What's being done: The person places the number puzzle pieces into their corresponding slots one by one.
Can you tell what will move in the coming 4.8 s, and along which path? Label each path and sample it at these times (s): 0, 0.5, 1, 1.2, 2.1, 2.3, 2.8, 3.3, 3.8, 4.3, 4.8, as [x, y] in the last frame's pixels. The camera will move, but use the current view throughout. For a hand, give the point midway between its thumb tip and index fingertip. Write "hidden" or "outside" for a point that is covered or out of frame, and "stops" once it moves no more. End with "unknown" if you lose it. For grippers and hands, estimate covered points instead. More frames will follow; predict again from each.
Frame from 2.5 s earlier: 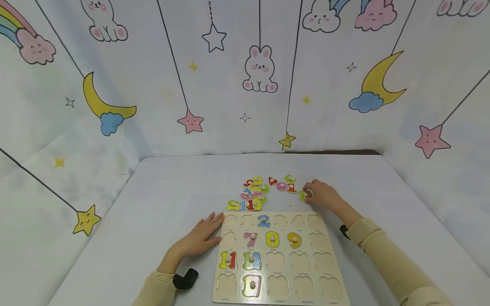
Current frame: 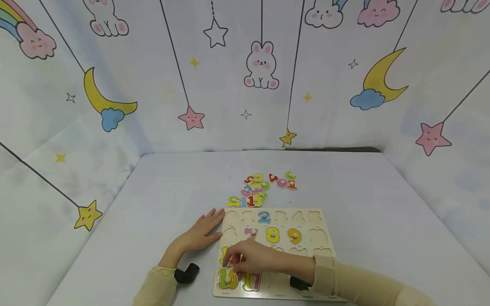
pink number 0 puzzle piece: [283, 183] [283, 183] [283, 183] [283, 183] [283, 183] [281, 183] [281, 184] [279, 186] [261, 193] [234, 207] [230, 215]
right hand: [228, 270] [226, 276] [226, 282] [226, 281] [281, 180] [283, 183] [283, 185] [280, 186] [260, 193] [234, 208] [230, 215]

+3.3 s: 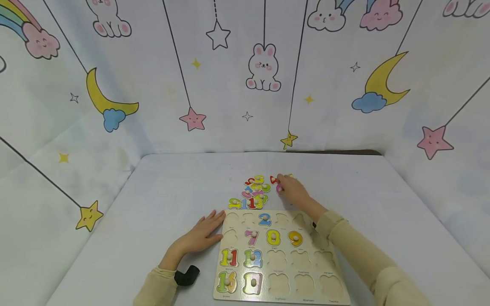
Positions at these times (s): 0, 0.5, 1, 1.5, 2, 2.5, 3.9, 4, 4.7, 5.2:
pink number 0 puzzle piece: [280, 188] [262, 195] [235, 209] [231, 217] stops
right hand: [281, 188] [262, 195] [235, 210] [231, 216] [232, 219] [234, 221] [296, 186] stops

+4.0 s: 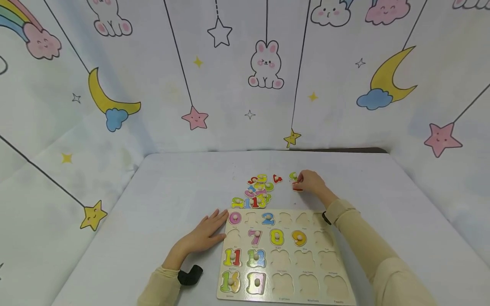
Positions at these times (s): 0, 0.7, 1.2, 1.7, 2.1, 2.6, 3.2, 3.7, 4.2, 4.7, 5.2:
red-orange number 1 puzzle piece: [298, 185] [298, 185] [298, 187] [293, 189] [282, 191] [254, 211] [251, 217] stops
right hand: [300, 185] [298, 186] [300, 187] [293, 189] [281, 191] [253, 210] [250, 217] [250, 218] [252, 219] [268, 193] [302, 176]

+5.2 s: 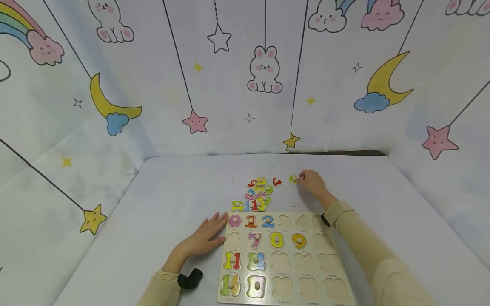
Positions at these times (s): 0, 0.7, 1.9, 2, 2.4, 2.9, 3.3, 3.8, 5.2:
green number 3 puzzle piece: [294, 179] [293, 179] [290, 186] [288, 189] [287, 202] [286, 220] stops
right hand: [301, 178] [298, 181] [295, 183] [295, 184] [290, 197] [287, 213] [287, 216] [287, 217] [278, 205]

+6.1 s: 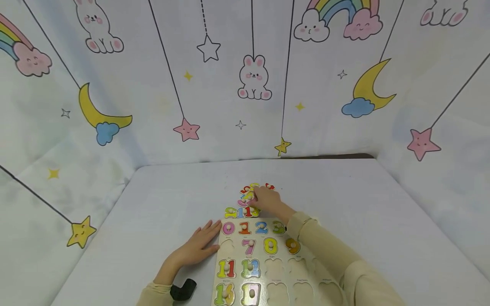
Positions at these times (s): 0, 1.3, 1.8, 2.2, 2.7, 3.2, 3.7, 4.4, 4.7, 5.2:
pink and yellow number 14 puzzle piece: [249, 197] [246, 199] [256, 200] [265, 208] [269, 223] [274, 250] [275, 269] [275, 266] [291, 266] [299, 266]
right hand: [253, 203] [252, 199] [260, 195] [266, 202] [269, 218] [271, 243] [270, 260] [269, 260] [282, 262] [291, 260]

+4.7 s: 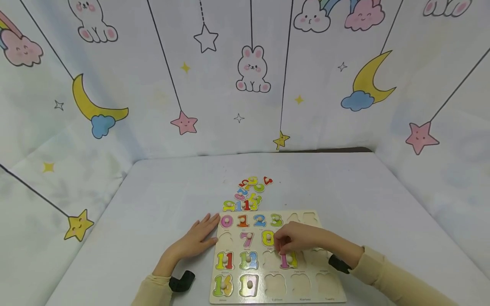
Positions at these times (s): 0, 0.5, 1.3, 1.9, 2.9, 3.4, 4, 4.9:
red and yellow number 15 puzzle piece: [250, 205] [250, 205] [250, 205] [250, 205] [250, 205] [251, 205] [259, 208] [295, 214]
right hand: [279, 255] [289, 254] [288, 255] [291, 254] [251, 206] [253, 206] [263, 208] [297, 209]

